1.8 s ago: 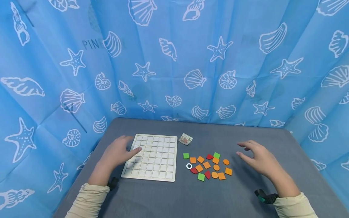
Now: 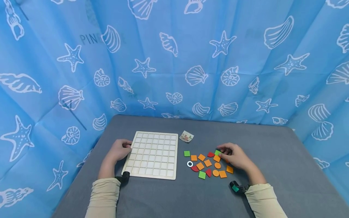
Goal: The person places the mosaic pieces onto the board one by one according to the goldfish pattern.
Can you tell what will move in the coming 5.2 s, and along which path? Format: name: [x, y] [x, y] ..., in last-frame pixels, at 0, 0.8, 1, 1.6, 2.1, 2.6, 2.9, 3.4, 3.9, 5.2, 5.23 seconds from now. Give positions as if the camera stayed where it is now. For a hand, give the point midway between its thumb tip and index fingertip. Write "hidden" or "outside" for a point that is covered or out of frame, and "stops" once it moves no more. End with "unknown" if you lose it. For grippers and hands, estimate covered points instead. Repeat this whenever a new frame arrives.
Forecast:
green square tile: [218, 153] [218, 153] [218, 152] [216, 149] [193, 144] [176, 146] [173, 147] stops
right hand: [221, 152] [222, 154] [221, 154] [220, 150] [196, 146] [179, 147] [177, 148] [175, 147] [175, 147] [180, 145] [181, 145]

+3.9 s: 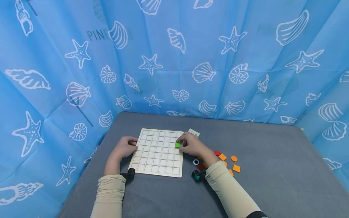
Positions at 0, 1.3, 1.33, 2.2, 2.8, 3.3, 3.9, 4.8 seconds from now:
green square tile: [193, 152] [193, 152] [193, 152] [193, 151] [193, 152] [186, 146] [173, 144] [172, 145]
right hand: [181, 145] [186, 143] [187, 143] [195, 151] [195, 153] [187, 148] [174, 145] [174, 146]

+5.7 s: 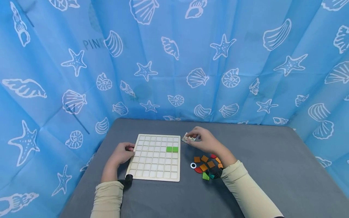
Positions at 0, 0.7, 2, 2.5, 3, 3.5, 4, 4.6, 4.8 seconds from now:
green square tile: [206, 176] [206, 176] [206, 176] [205, 176] [201, 166] [183, 150] [172, 143] stops
right hand: [190, 140] [207, 168] [208, 179] [207, 178] [204, 168] [186, 152] [175, 144] stops

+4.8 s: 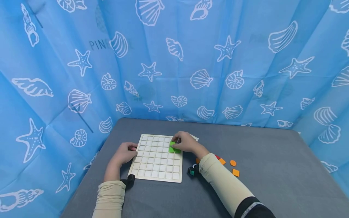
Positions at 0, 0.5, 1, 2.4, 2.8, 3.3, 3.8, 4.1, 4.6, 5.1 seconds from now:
orange square tile: [236, 173] [236, 173] [236, 173] [236, 173] [236, 172] [235, 173] [236, 169] [227, 158] [188, 150] [167, 154]
right hand: [175, 144] [174, 144] [183, 140] [238, 169] [238, 173] [237, 174] [238, 170] [229, 160] [191, 152] [169, 155]

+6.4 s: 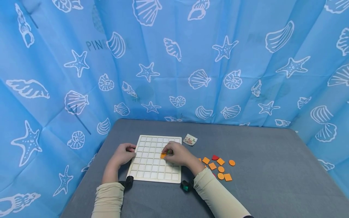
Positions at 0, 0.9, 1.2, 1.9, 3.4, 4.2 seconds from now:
orange square tile: [205, 169] [205, 169] [205, 169] [205, 170] [202, 167] [172, 163]
right hand: [167, 156] [187, 157] [202, 162] [207, 171] [205, 169] [175, 165]

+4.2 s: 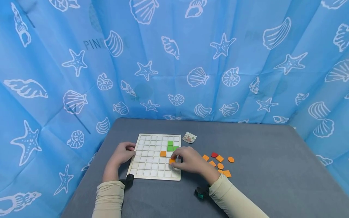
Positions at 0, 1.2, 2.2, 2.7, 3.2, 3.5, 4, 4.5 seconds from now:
orange square tile: [172, 161] [163, 159] stops
right hand: [174, 163] [164, 161] [165, 162] [179, 155] [200, 159] stops

